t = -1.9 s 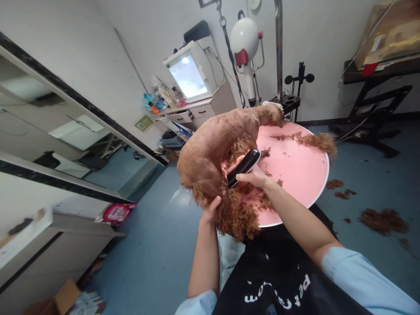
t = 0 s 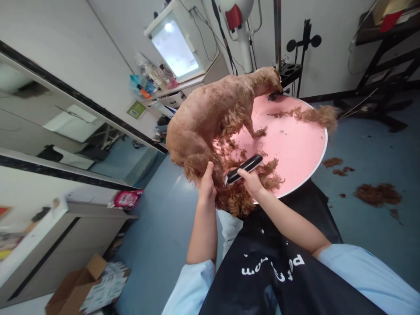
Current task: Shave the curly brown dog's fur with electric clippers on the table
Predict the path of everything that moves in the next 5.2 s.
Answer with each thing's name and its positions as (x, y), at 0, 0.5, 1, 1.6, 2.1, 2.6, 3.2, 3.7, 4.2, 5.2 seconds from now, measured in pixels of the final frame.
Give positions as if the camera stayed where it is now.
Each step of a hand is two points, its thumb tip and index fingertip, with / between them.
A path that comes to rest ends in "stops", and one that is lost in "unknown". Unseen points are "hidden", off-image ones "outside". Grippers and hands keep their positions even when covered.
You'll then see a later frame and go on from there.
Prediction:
black and white electric clippers: (243, 169) (242, 163) (236, 170) (236, 168) (242, 174) (252, 174) (245, 199) (243, 225) (240, 220) (249, 189)
left hand: (210, 160)/(205, 156) (201, 156)/(203, 154) (192, 156)/(206, 151) (182, 157)/(204, 146) (193, 155)/(209, 150) (225, 158)/(221, 156) (227, 170)/(219, 163) (231, 176)/(238, 180) (227, 165)/(236, 175) (233, 163)/(238, 168)
right hand: (236, 170)/(237, 170) (238, 164)/(241, 164) (230, 174)/(233, 172) (230, 173)/(232, 169) (233, 181)/(236, 177) (240, 186)/(242, 177) (234, 207)/(237, 195) (234, 221)/(235, 214) (235, 214)/(234, 212) (245, 193)/(241, 184)

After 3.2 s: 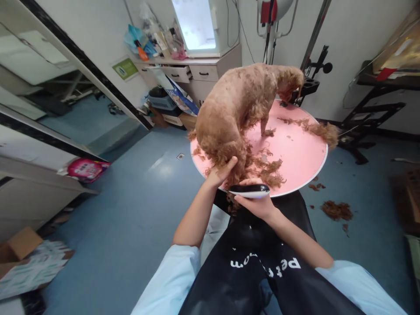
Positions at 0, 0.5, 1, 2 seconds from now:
black and white electric clippers: (249, 190) (244, 215) (240, 210) (252, 182)
partly shaved brown dog: (236, 103) (236, 100) (231, 94) (235, 96)
left hand: (236, 159)/(227, 150) (240, 165)/(242, 172) (236, 154)/(241, 167) (240, 154)/(243, 160)
right hand: (237, 196)/(242, 186) (234, 210)/(239, 203) (235, 204)/(235, 201) (247, 186)/(245, 176)

